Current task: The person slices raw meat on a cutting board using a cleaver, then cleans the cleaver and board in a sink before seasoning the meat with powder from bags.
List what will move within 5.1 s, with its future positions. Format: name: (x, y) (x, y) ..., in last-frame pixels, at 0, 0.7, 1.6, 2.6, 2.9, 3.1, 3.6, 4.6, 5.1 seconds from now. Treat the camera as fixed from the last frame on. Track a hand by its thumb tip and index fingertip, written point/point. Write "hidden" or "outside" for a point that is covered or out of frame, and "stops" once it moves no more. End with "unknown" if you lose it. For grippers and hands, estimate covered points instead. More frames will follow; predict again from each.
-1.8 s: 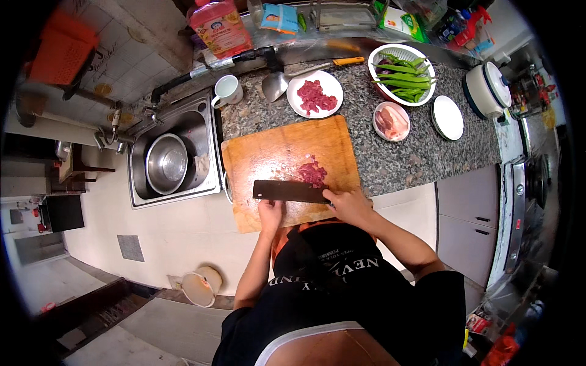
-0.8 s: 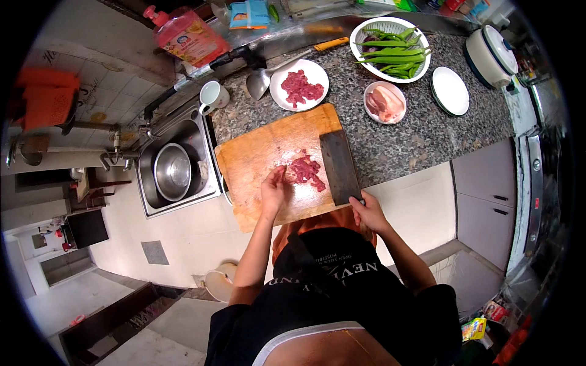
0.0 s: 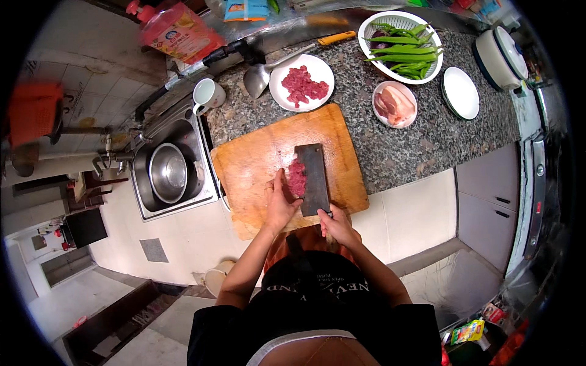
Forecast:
cleaver with wooden handle: (313, 183) (314, 187) (357, 165) (345, 178) (356, 177) (347, 175) (318, 183) (288, 169) (271, 170)
handful of sliced red meat: (296, 178) (290, 167) (313, 89) hidden hidden hidden hidden hidden hidden
left hand: (298, 200)/(281, 169) (300, 174)/(288, 158) (309, 92)/(314, 82) (296, 59)/(294, 55) (293, 91)/(290, 89) (267, 136)/(269, 138) (235, 237)/(238, 235) (181, 202)/(185, 197) (169, 194)/(172, 191)
right hand: (319, 211)/(319, 215) (330, 213)/(333, 217) (369, 199)/(369, 202) (363, 209)/(366, 212) (373, 207)/(372, 208) (366, 201)/(366, 201) (340, 204)/(341, 203) (302, 204)/(302, 192) (256, 191)/(258, 183)

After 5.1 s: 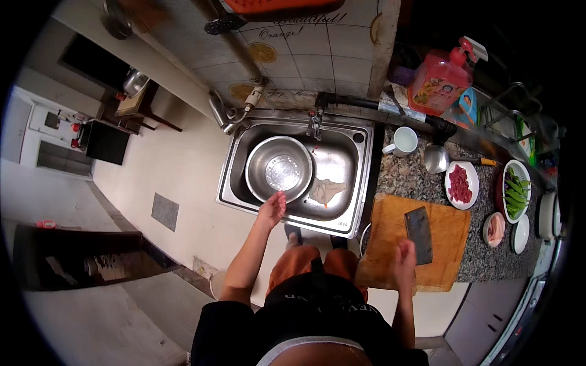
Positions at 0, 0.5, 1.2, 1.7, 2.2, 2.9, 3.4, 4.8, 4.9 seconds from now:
stainless steel bowl: (278, 169) (282, 171) (369, 270) (390, 300) hidden hidden hidden hidden hidden
left hand: (275, 193)/(280, 192) (242, 188)/(247, 189) (274, 172)/(279, 175) (278, 183)/(281, 188) (270, 203)/(274, 207) (271, 197)/(275, 199) (267, 182)/(272, 180) (272, 156)/(283, 159) (272, 157)/(284, 160)
right hand: (397, 249)/(401, 243) (298, 196)/(306, 197) (354, 314)/(358, 307) (365, 312)/(364, 308) (387, 267)/(387, 262) (378, 273)/(378, 270) (287, 231)/(282, 231) (279, 163)/(285, 163) (281, 162)/(287, 163)

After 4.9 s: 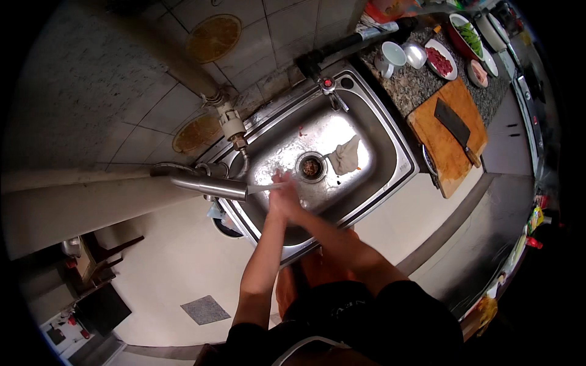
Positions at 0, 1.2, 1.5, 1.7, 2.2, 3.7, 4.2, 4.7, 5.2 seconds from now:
cleaver with wooden handle: (455, 126) (449, 123) (361, 167) (293, 180) (283, 184) (311, 162) (319, 172) (306, 185) (338, 167)
grey dishcloth: (344, 156) (344, 156) (344, 156) (344, 156) (335, 169) (293, 179) (287, 198) (334, 147) (334, 145)
left hand: (275, 177)/(286, 170) (274, 185)/(277, 181) (282, 190)/(290, 187) (300, 191)/(306, 194) (287, 206)/(284, 206) (281, 214)/(278, 201) (283, 211)/(283, 204) (295, 208)/(288, 199) (328, 186)/(317, 178)
right hand: (281, 174)/(284, 170) (463, 165)/(464, 155) (395, 198)/(387, 182) (316, 215)/(316, 199) (325, 169)/(326, 161) (288, 190)/(285, 177) (280, 188)/(278, 182) (342, 156)/(350, 143) (324, 174)/(310, 181)

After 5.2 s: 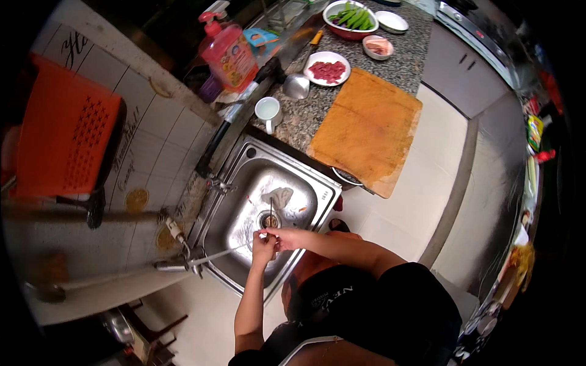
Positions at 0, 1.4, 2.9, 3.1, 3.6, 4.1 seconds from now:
cleaver with wooden handle: (271, 221) (275, 233) (317, 168) (335, 135) (339, 141) (339, 141)
wooden cutting board: (367, 129) (366, 133) (253, 282) (250, 278) (252, 273) (252, 273)
grey dishcloth: (278, 197) (278, 197) (278, 197) (278, 197) (278, 197) (260, 216)
left hand: (274, 237)/(265, 234) (347, 173)/(351, 167) (249, 330)/(247, 322) (249, 313)/(250, 307) (256, 306)/(256, 297) (257, 295)/(245, 289)
right hand: (265, 231)/(261, 239) (288, 248)/(293, 254) (357, 181)/(340, 165) (366, 162)/(354, 145) (328, 172)/(323, 156) (266, 219)/(260, 216)

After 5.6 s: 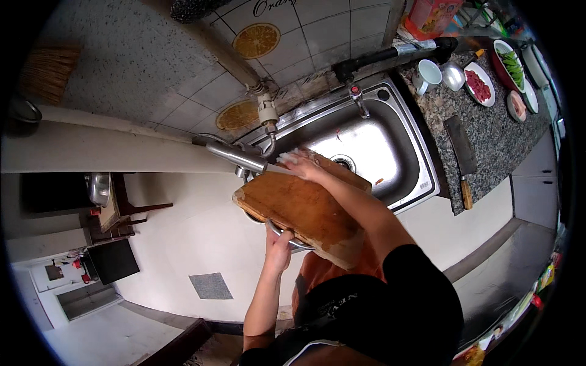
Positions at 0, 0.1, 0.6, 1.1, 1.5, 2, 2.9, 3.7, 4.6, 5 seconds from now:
wooden cutting board: (304, 205) (302, 207) (307, 202) (318, 198) stops
grey dishcloth: (291, 159) (285, 172) (299, 167) (353, 176) (329, 170) (325, 192) (285, 155) (320, 184) (375, 171) (330, 188)
right hand: (284, 168)/(286, 156) (282, 183)/(279, 170) (288, 178)/(283, 171) (346, 185)/(339, 180) (323, 186)/(325, 185) (319, 199)/(321, 195) (287, 172)/(286, 161) (324, 199)/(318, 185) (365, 183)/(365, 182) (325, 200)/(328, 201)

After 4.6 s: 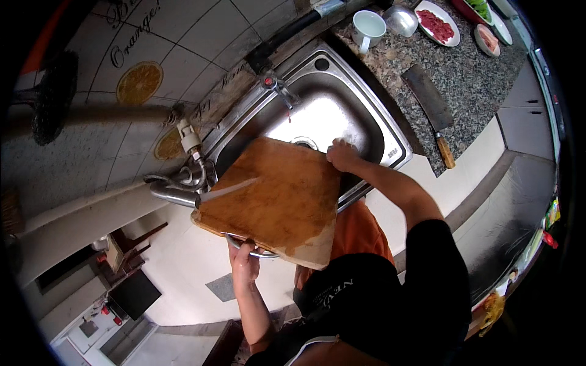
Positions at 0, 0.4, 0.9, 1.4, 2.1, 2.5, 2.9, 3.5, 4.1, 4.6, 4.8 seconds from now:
grey dishcloth: (341, 145) (292, 180) (251, 159) (247, 190) (279, 156) (255, 214) (294, 144) (279, 192) (290, 177) (342, 143) (337, 145)
left hand: (251, 245)/(238, 224) (254, 245)/(241, 224) (254, 243)/(242, 224) (257, 245)/(243, 223) (258, 244)/(243, 220) (260, 246)/(249, 222) (263, 243)/(248, 223) (263, 247)/(250, 225) (264, 246)/(253, 225) (277, 245)/(262, 226) (271, 248)/(258, 229)
right hand: (332, 159)/(332, 158) (289, 194)/(293, 193) (245, 178)/(245, 174) (245, 207)/(242, 194) (286, 178)/(283, 159) (265, 235)/(257, 224) (293, 156)/(294, 143) (295, 203)/(291, 195) (304, 192)/(304, 181) (329, 164)/(324, 151) (320, 168)/(320, 155)

